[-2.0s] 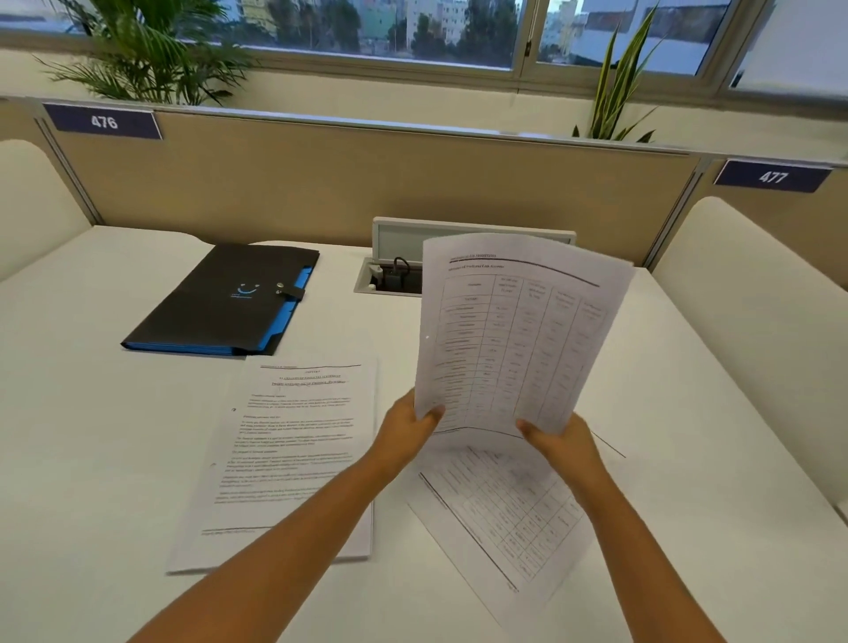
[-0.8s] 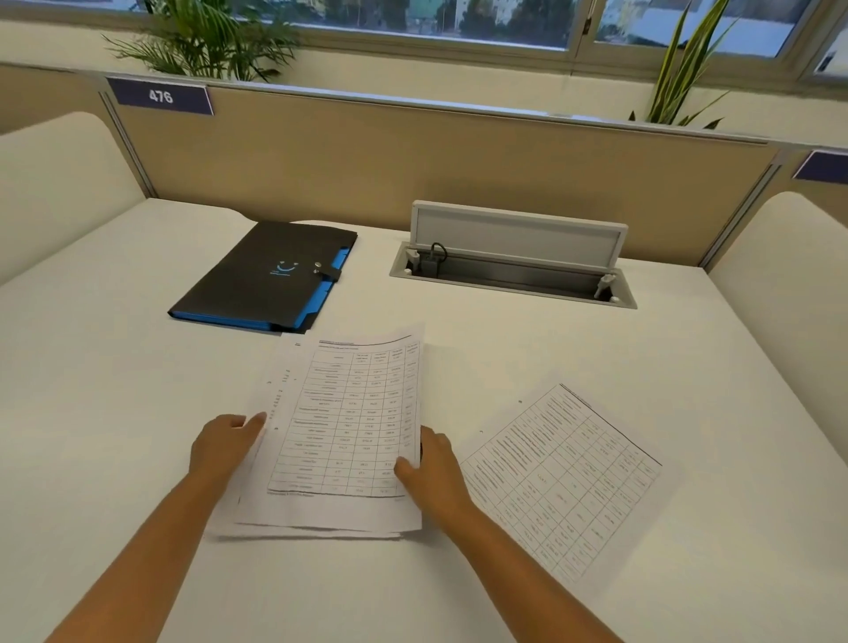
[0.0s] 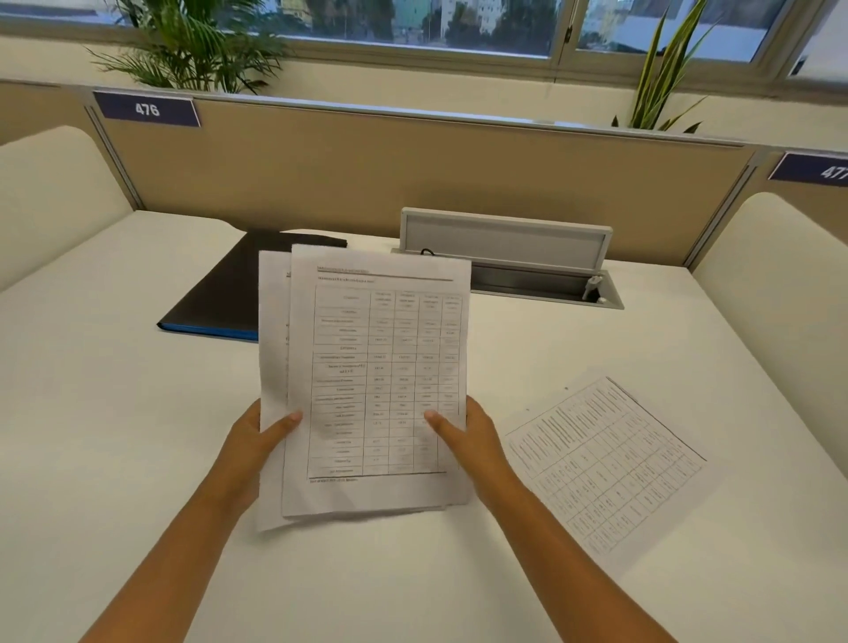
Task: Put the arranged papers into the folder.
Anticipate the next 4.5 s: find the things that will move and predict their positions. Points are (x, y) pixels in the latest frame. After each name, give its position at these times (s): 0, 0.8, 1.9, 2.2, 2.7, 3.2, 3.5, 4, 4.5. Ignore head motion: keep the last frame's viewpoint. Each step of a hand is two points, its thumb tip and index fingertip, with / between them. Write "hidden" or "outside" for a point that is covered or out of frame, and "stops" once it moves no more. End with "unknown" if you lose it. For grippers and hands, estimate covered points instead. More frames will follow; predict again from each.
printed table sheets: (380, 378) (386, 353) (403, 439) (404, 439) (404, 439) hidden hidden hidden hidden
stack of printed text pages: (276, 387) hidden hidden hidden hidden (396, 527) hidden hidden hidden
printed table sheet: (603, 467) (603, 467) (604, 464) (607, 457) (451, 427) (401, 400) (398, 430) stops
left hand: (301, 410)/(302, 388) (345, 394)/(339, 374) (347, 422)/(335, 399) (323, 418)/(313, 393) (398, 403)/(412, 395) (334, 396)/(343, 384) (331, 418)/(310, 403) (340, 414)/(339, 430) (336, 419)/(338, 432)
right hand: (424, 407)/(434, 388) (432, 396)/(439, 377) (498, 473)/(533, 432) (532, 455)/(539, 425) (414, 494)/(405, 446) (473, 452)/(492, 418) (467, 460)/(488, 426) (465, 465)/(487, 430) (465, 467)/(485, 430)

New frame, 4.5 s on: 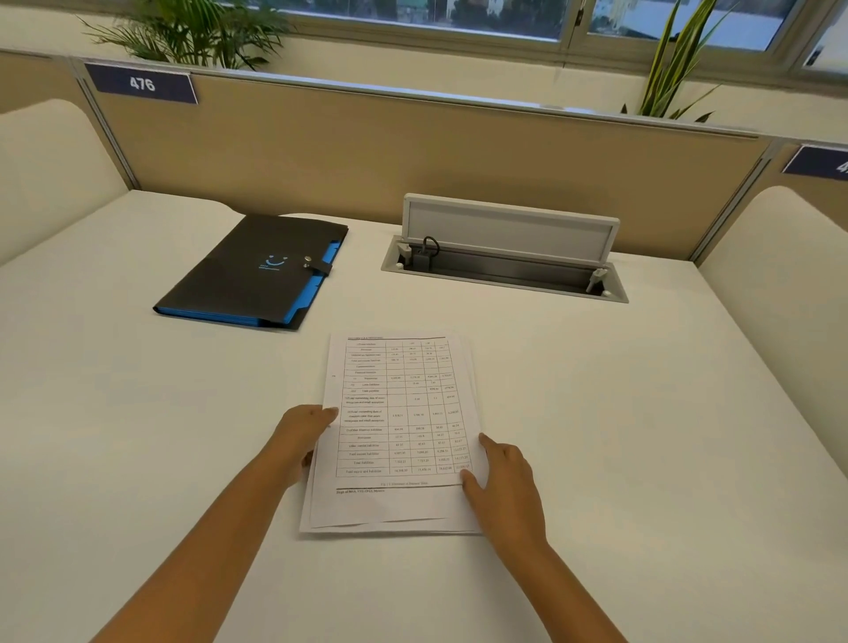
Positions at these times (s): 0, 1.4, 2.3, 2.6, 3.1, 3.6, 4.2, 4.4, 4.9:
printed table sheet: (398, 427) (442, 350) (434, 367) (436, 371) (435, 370) (433, 367) (442, 339) (445, 330) (447, 387)
left hand: (335, 409)/(337, 422) (385, 358)/(367, 326) (312, 235)/(330, 269) (314, 239)/(332, 275) (312, 242)/(329, 273) (330, 259)/(335, 269) (396, 391)/(364, 361) (377, 422)/(365, 397) (383, 426)/(359, 395)
right hand: (465, 460)/(486, 423) (477, 384)/(500, 357) (543, 288)/(535, 295) (557, 288)/(540, 296) (566, 282)/(527, 301) (529, 305)/(525, 310) (473, 383)/(490, 369) (470, 407)/(487, 392) (479, 423)/(509, 405)

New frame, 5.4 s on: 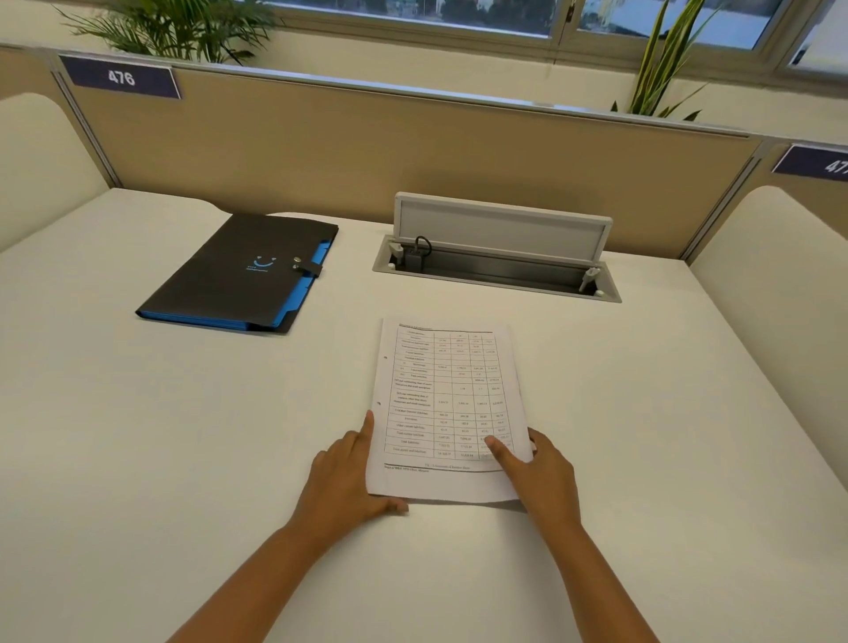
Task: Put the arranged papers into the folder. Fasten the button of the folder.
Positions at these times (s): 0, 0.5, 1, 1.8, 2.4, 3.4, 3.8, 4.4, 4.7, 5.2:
printed table sheet: (447, 408) (446, 400) (446, 400) (523, 390) (532, 388) (531, 389) (531, 389) (537, 388) (554, 374) (512, 403)
black and blue folder: (244, 272) (244, 272) (244, 272) (244, 272) (259, 272) (359, 420) (348, 422) (360, 425) stops
left hand: (412, 504)/(365, 406) (412, 490)/(363, 397) (411, 493)/(375, 411) (294, 361)/(283, 331) (284, 355)/(285, 328) (454, 458)/(405, 399) (419, 443)/(403, 430) (391, 405)/(399, 377) (393, 399)/(401, 374) (397, 396)/(403, 370)
right hand: (490, 436)/(513, 426) (488, 433)/(516, 422) (494, 434)/(532, 418) (588, 432)/(607, 410) (596, 431)/(617, 416) (600, 433)/(621, 424) (610, 423)/(629, 425) (582, 454)/(582, 430) (602, 454)/(604, 429) (584, 486)/(580, 454)

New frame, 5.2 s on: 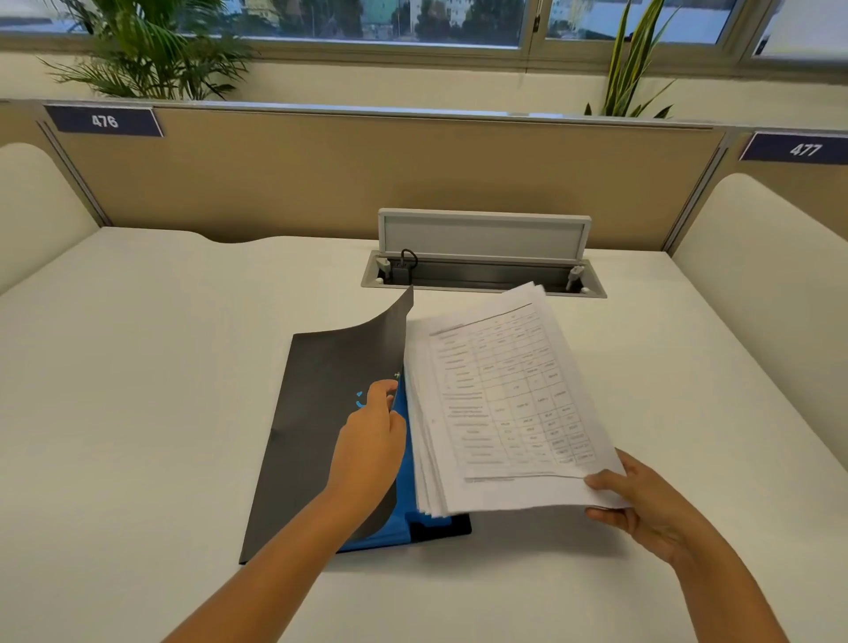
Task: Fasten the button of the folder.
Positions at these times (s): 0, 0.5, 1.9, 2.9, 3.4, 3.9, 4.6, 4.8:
printed table sheet: (504, 404) (473, 407) (479, 430) hidden hidden hidden hidden hidden
black and blue folder: (351, 437) (353, 437) (389, 447) (396, 464) (397, 472) stops
left hand: (388, 407)/(393, 381) (408, 401)/(406, 382) (458, 422)/(448, 395) (333, 414)/(324, 444) (337, 426)/(324, 441) (338, 431)/(311, 457) stops
right hand: (580, 480)/(574, 449) (537, 474)/(534, 438) (471, 420)/(463, 414) unknown

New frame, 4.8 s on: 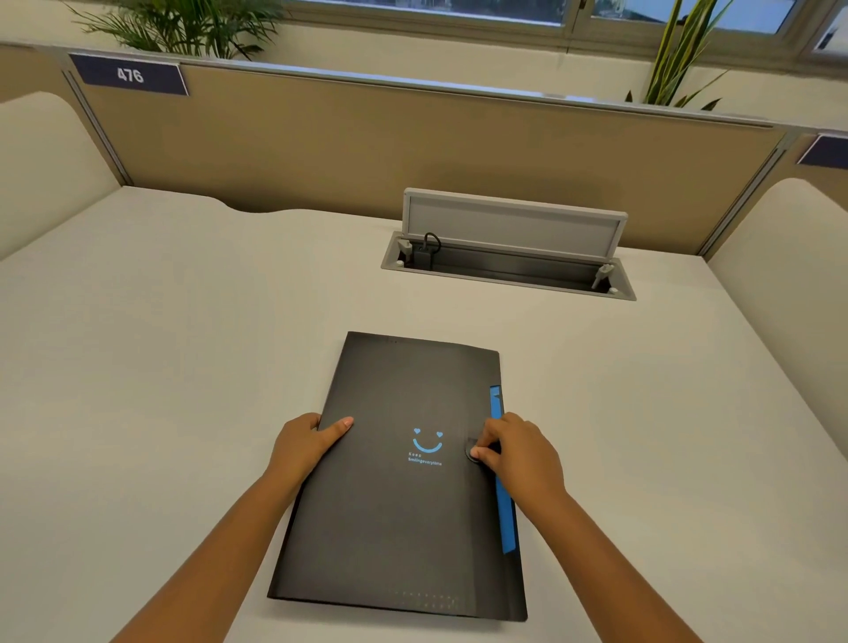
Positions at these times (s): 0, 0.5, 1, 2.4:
black and blue folder: (408, 467) (391, 437) (342, 387) (305, 270)
left hand: (351, 415)/(321, 440) (323, 398)/(318, 408) (385, 522)/(367, 469) (312, 334)/(290, 311)
right hand: (470, 442)/(480, 444) (483, 488)/(478, 467) (411, 438)/(408, 419) (404, 431)/(421, 448)

